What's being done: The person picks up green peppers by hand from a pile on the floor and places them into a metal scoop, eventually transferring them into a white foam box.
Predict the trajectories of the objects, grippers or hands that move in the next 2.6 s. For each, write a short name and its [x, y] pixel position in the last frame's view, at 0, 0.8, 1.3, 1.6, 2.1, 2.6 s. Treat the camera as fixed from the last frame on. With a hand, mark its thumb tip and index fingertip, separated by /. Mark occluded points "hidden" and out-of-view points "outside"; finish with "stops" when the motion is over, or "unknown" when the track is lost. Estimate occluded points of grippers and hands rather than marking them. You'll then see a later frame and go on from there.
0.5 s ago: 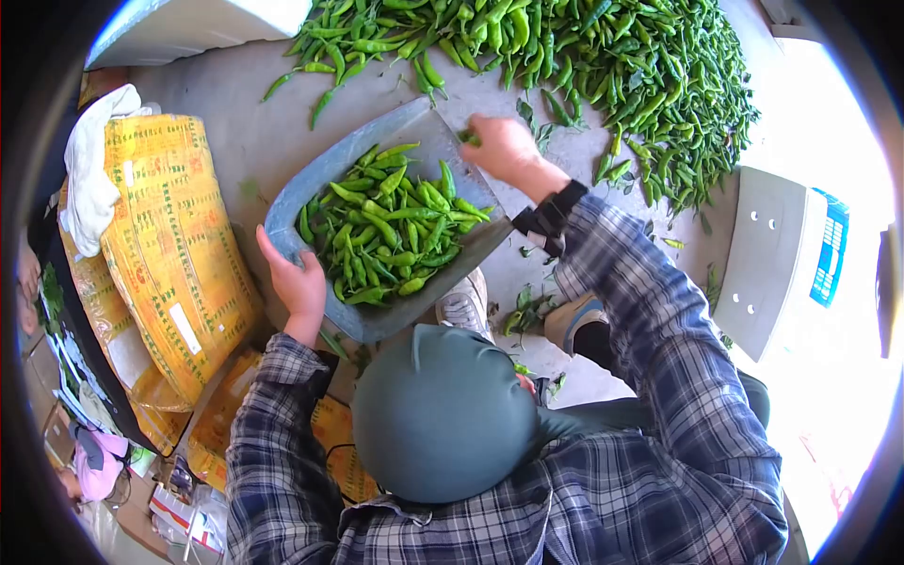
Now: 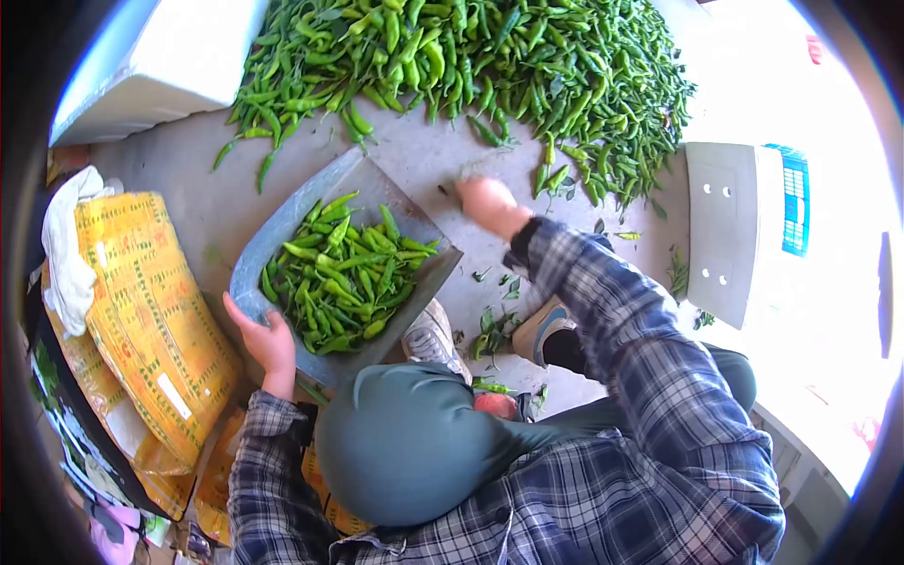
green pepper: [484, 131] [491, 153] [537, 216] stops
right hand: [470, 204]/[469, 202] [491, 176]/[496, 168] [487, 156]/[499, 148] [459, 199]/[462, 187] [543, 170]/[559, 142] [547, 161]/[548, 149]

